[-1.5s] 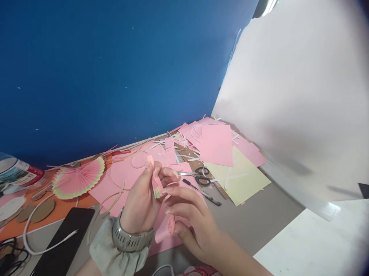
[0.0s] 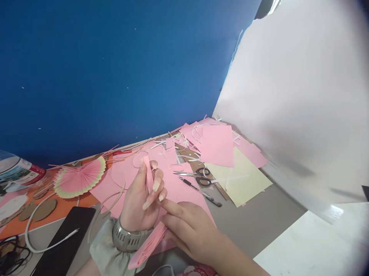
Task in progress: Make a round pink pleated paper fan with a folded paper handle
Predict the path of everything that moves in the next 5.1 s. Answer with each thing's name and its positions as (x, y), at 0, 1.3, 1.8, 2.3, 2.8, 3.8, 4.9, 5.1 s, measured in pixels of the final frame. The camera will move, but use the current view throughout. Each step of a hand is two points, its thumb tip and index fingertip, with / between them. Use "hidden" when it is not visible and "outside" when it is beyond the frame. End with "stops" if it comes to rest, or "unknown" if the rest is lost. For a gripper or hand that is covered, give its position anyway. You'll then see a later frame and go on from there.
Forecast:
folded pink pleated paper with yellow tip: (149, 176) hidden (165, 192) (165, 184) (167, 184) (175, 185) (163, 175) (161, 174)
folded pink pleated paper with yellow tip: (148, 246) (177, 200) (179, 198) (179, 194) (183, 197) (187, 193) (184, 193) (184, 197)
left hand: (145, 163)/(156, 167) (172, 178)/(189, 187) (188, 187)/(191, 192) (186, 184)/(186, 203) (186, 186)/(185, 200) (195, 188)/(198, 193) (167, 163)/(179, 167) (164, 160)/(178, 167)
right hand: (167, 229)/(162, 222) (182, 210)/(176, 216) (181, 210)/(167, 202) (185, 215)/(183, 220) (201, 208)/(188, 190) (185, 210)/(188, 205) (185, 197)/(185, 202) (181, 201)/(180, 205)

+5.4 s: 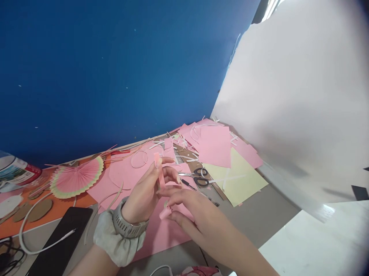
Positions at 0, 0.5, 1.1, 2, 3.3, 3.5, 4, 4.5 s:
folded pink pleated paper with yellow tip: (160, 172) (157, 173) (176, 201) (169, 177) (172, 168) (168, 168) (165, 164) (169, 168)
folded pink pleated paper with yellow tip: (166, 212) (185, 206) (213, 175) (187, 178) (201, 176) (199, 177) (201, 184) (193, 173)
left hand: (161, 160)/(172, 161) (151, 161)/(164, 164) (159, 189)/(166, 161) (172, 169)/(180, 186) (172, 168)/(185, 169) (170, 169)/(182, 177) (168, 166)/(182, 167) (172, 170)/(186, 166)
right hand: (171, 210)/(168, 212) (179, 207)/(175, 207) (207, 179)/(201, 177) (184, 184)/(181, 183) (196, 180)/(190, 175) (191, 183)/(185, 177) (193, 189)/(190, 186) (186, 180)/(187, 183)

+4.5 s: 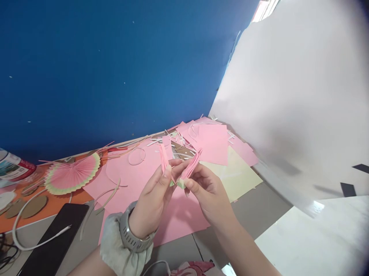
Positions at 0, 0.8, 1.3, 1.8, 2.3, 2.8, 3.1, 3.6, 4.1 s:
folded pink pleated paper with yellow tip: (165, 164) (165, 163) (166, 164) (166, 164) (167, 164) (160, 158) (163, 162) (158, 161) (151, 167)
folded pink pleated paper with yellow tip: (190, 169) (185, 169) (185, 169) (184, 169) (182, 170) (192, 186) (214, 171) (203, 192) (200, 184)
left hand: (168, 166)/(183, 162) (167, 166)/(181, 161) (169, 167)/(184, 163) (169, 166)/(184, 162) (172, 166)/(183, 161) (163, 161)/(172, 164) (168, 165)/(179, 176) (159, 168)/(169, 174) (187, 204)/(164, 185)
right hand: (182, 176)/(183, 179) (179, 177)/(179, 179) (180, 177)/(179, 180) (179, 177)/(178, 179) (179, 176)/(175, 179) (189, 196)/(185, 198) (204, 180)/(200, 179) (188, 198)/(191, 192) (184, 187)/(191, 185)

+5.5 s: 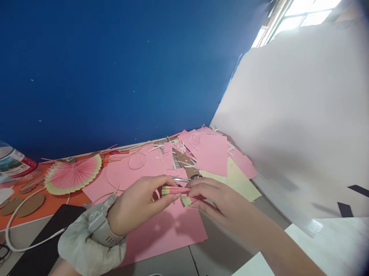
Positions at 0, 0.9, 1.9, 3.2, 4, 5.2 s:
folded pink pleated paper with yellow tip: (176, 190) (180, 183) (195, 189) (197, 192) (195, 192) (190, 182)
folded pink pleated paper with yellow tip: (194, 200) (198, 199) (185, 222) (184, 213) (194, 223) (184, 203)
left hand: (177, 193)/(181, 192) (168, 177)/(171, 174) (173, 183)/(175, 184) (174, 185)/(177, 193) (174, 204)/(183, 185) (167, 185)/(176, 174)
right hand: (195, 197)/(193, 205) (200, 200)/(193, 203) (196, 222)/(183, 220) (198, 220)/(181, 212) (198, 221)/(192, 216) (187, 206)/(180, 202)

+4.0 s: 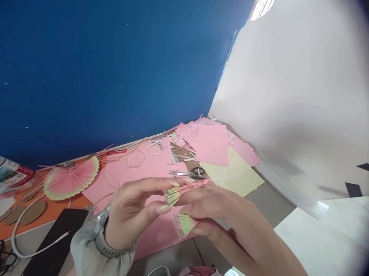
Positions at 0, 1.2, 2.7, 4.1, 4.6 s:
folded pink pleated paper with yellow tip: (188, 189) (183, 179) (190, 182) (187, 183) (187, 184)
folded pink pleated paper with yellow tip: (188, 224) (178, 202) (184, 197) (177, 199) (180, 197)
left hand: (167, 204)/(174, 184) (160, 183)/(168, 171) (167, 189)/(179, 178) (167, 198)/(171, 188) (165, 194)/(168, 185)
right hand: (193, 221)/(185, 217) (181, 205)/(173, 201) (189, 201)/(191, 207) (180, 204)/(182, 200) (180, 201)/(181, 199)

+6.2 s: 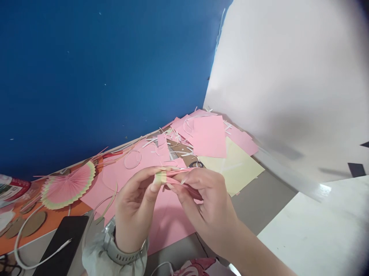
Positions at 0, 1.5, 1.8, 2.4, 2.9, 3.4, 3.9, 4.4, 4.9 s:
folded pink pleated paper with yellow tip: (173, 173) (168, 168) (170, 169) (170, 170) (171, 183) (172, 191) (172, 196) (173, 200) (172, 200)
folded pink pleated paper with yellow tip: (173, 181) (170, 181) (167, 180) (166, 178) (170, 192) (172, 201) (173, 205) (174, 209) (174, 208)
left hand: (159, 179)/(163, 168) (148, 176)/(149, 166) (151, 176)/(153, 166) (151, 177)/(153, 167) (146, 195)/(146, 185) (143, 205)/(141, 197) (139, 213)/(132, 206) (138, 218)/(129, 210) (140, 213)/(133, 202)
right hand: (176, 188)/(174, 192) (171, 191)/(171, 183) (172, 187)/(166, 182) (174, 183)/(164, 179) (177, 196)/(176, 196) (179, 199)/(194, 205) (182, 199)/(203, 196) (186, 204)/(213, 206) (189, 202)/(217, 197)

